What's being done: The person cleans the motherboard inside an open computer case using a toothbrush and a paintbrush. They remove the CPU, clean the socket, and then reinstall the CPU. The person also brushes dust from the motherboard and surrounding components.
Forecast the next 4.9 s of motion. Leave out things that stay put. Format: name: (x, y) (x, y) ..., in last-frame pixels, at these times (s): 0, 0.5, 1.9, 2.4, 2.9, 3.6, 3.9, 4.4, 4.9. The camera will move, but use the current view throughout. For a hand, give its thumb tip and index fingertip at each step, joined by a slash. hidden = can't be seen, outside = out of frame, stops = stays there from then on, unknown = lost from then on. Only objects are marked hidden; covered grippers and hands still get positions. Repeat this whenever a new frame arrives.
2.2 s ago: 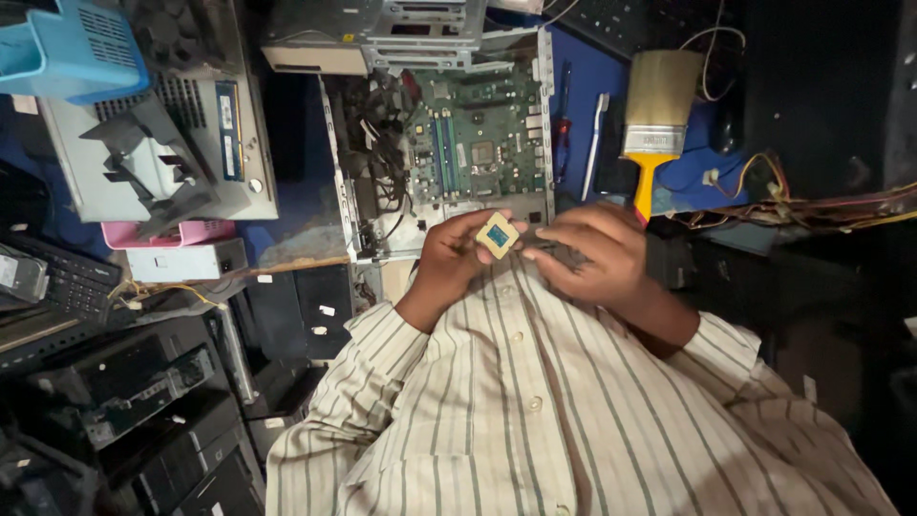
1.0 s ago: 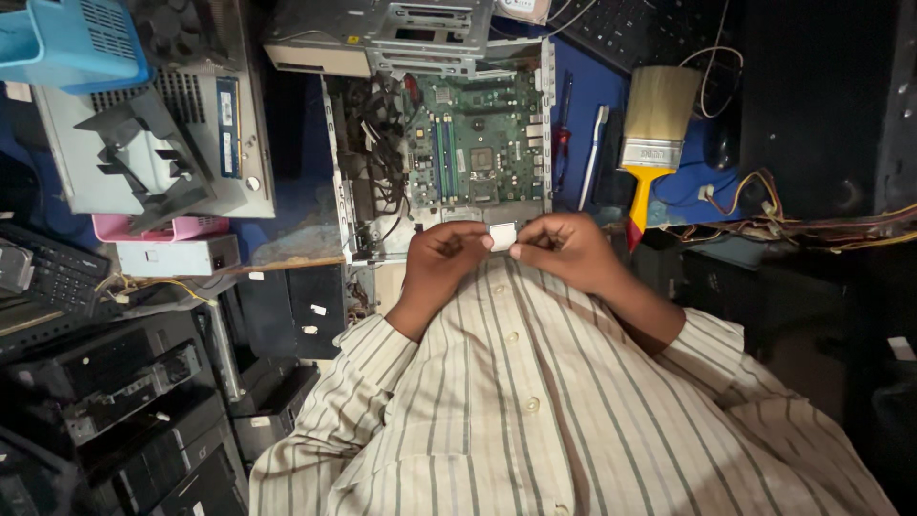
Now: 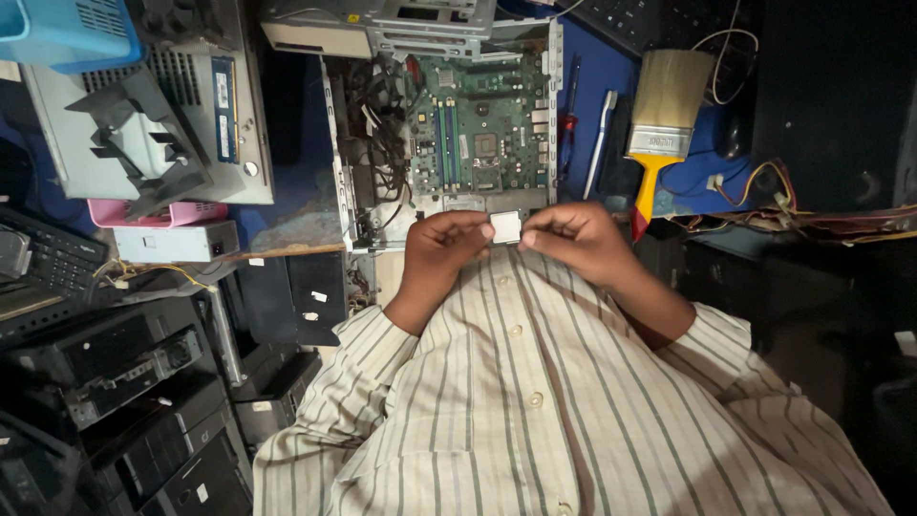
small square CPU chip: (506, 226) (522, 241) (543, 253) (526, 262) (522, 255) (533, 182) (540, 190) stops
left hand: (487, 233)/(488, 220) (489, 255)/(497, 234) (511, 287)/(521, 273) (505, 294)/(510, 279) (500, 280)/(505, 271) (411, 205)/(410, 195) (422, 200)/(413, 192) stops
right hand: (530, 238)/(522, 233) (548, 252)/(543, 248) (574, 264)/(569, 266) (551, 276)/(547, 276) (547, 271)/(542, 268) (545, 196)/(544, 196) (554, 201)/(554, 199) stops

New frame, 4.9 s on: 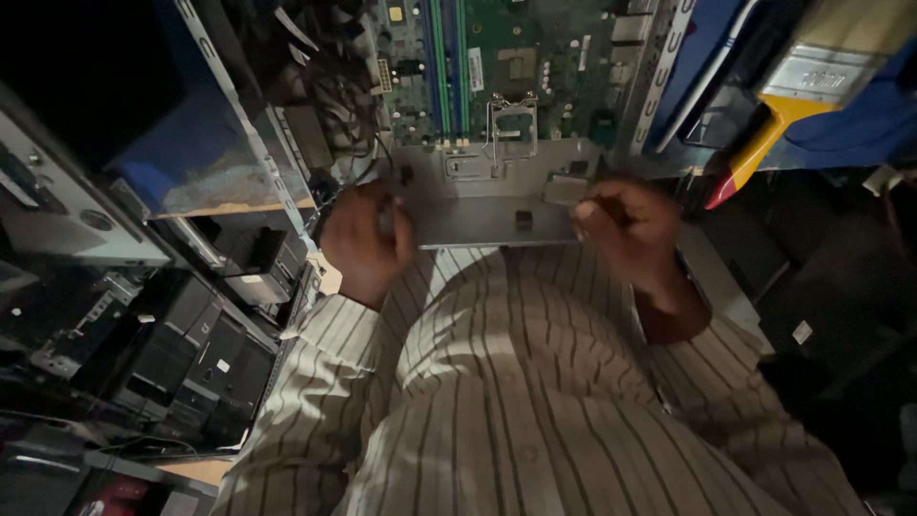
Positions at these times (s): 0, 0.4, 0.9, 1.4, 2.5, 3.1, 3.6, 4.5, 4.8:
small square CPU chip: (566, 191) (561, 189) (556, 294) (532, 344) (521, 347) (518, 306) (528, 277) (521, 277) (500, 300)
left hand: (393, 198)/(388, 190) (397, 201)/(389, 188) (458, 260)/(469, 240) (514, 355)/(521, 342) (495, 358)/(500, 347) (498, 313)/(505, 306) (511, 282)/(512, 281) (503, 287)/(497, 295) (490, 299)/(490, 291)
right hand: (587, 208)/(583, 206) (585, 204)/(583, 199) (587, 312)/(583, 305) (597, 354)/(574, 345) (532, 398)/(550, 347) (525, 332)/(535, 294) (533, 308)/(547, 263) (525, 317)/(543, 274) (504, 334)/(503, 307)

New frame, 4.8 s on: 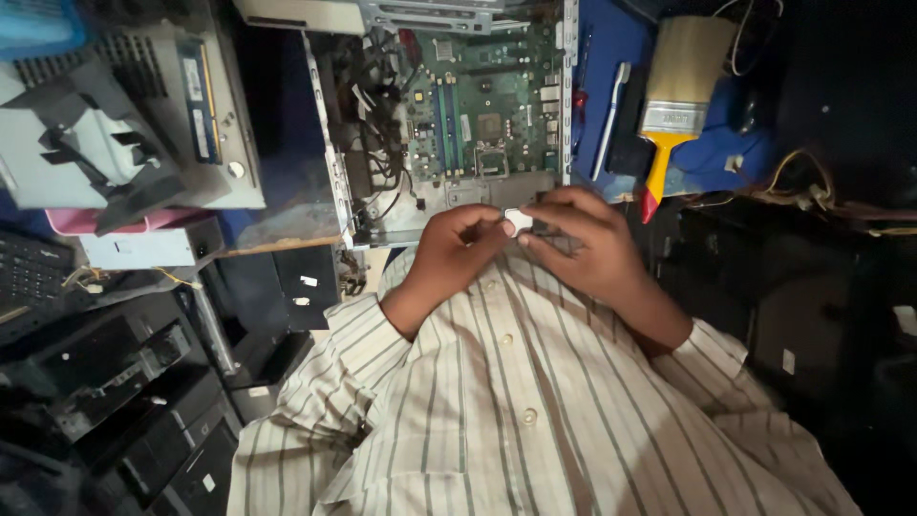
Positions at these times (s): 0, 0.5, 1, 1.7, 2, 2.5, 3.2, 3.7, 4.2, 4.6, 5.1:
small square CPU chip: (519, 221) (500, 244) (484, 235) (488, 234) (498, 210) (491, 142) stops
left hand: (509, 229)/(508, 229) (492, 251)/(496, 253) (473, 239)/(483, 238) (482, 240)/(484, 241) (454, 224)/(461, 213) (370, 218)/(377, 206) stops
right hand: (526, 242)/(526, 208) (500, 268)/(505, 235) (484, 259)/(499, 232) (486, 249)/(494, 230) (499, 213)/(514, 198) (490, 143)/(499, 128) (479, 146)/(496, 128) (483, 143)/(496, 122) (486, 153)/(497, 128) (498, 155)/(492, 127) (500, 156)/(493, 129)

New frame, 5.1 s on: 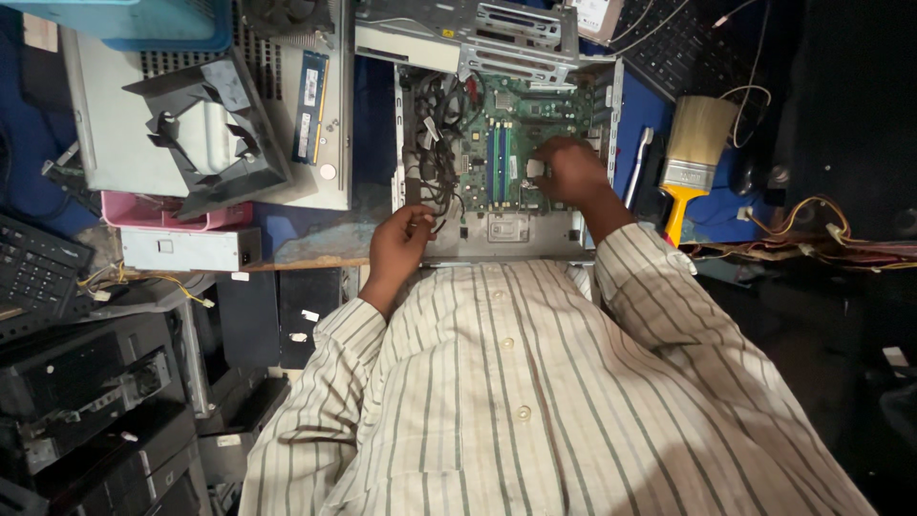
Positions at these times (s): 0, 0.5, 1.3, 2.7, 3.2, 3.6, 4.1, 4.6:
metal CPU socket retention bracket with lever: (532, 193) (532, 193) (532, 193) (532, 193) (532, 193) (534, 168) (533, 169) (532, 193)
right hand: (541, 182)/(536, 158) (540, 182)/(537, 158) (540, 182)/(535, 155) (551, 176)/(553, 167) (551, 197)/(551, 187) (536, 164)/(532, 157) (531, 204)/(526, 197) (529, 208)/(527, 203)

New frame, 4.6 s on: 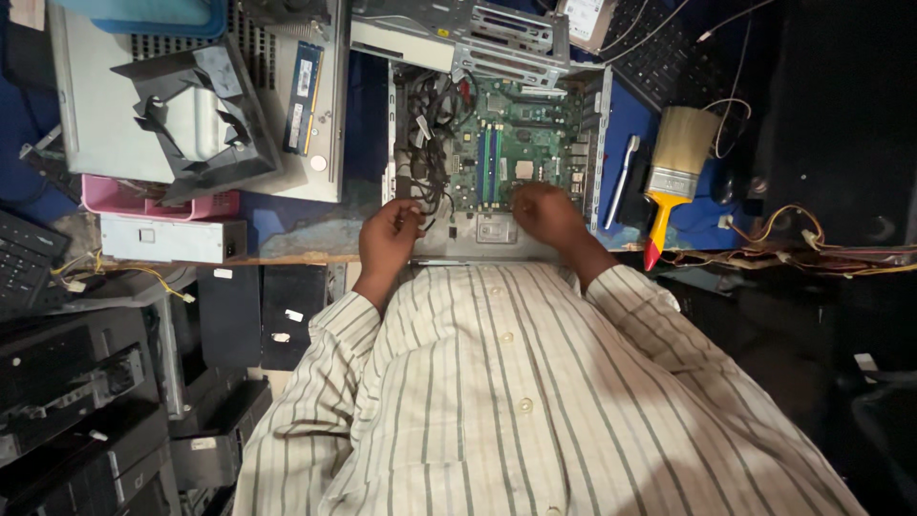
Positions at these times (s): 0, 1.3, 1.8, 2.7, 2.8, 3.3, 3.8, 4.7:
metal CPU socket retention bracket with lever: (521, 193) (523, 170) (525, 167) (524, 162) (524, 164) (525, 160) stops
right hand: (518, 210)/(517, 204) (531, 162)/(528, 147) (512, 171)/(530, 171) (513, 169)/(514, 166) (512, 166)/(513, 163) (506, 184)/(507, 186) (527, 180)/(531, 155) (511, 182)/(511, 160)

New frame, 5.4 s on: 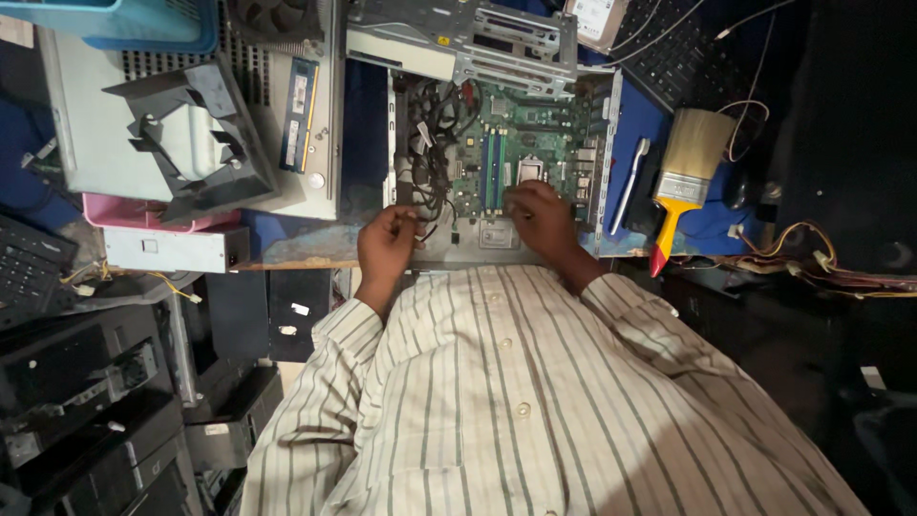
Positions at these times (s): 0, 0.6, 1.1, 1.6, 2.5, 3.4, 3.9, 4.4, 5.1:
left hand: (409, 216)/(416, 211) (409, 218)/(417, 212) (411, 217)/(418, 211) (411, 216)/(418, 209) (413, 211)/(419, 207) (413, 211)/(418, 205) (413, 211)/(419, 205) (462, 214)/(461, 193) (465, 224)/(463, 210)
right hand: (514, 206)/(509, 197) (529, 199)/(524, 190) (513, 182)/(517, 184) (525, 182)/(523, 178) (513, 164)/(535, 179) (511, 159)/(535, 161) (565, 177)/(567, 176) (611, 206)/(608, 203) (620, 204)/(631, 195)

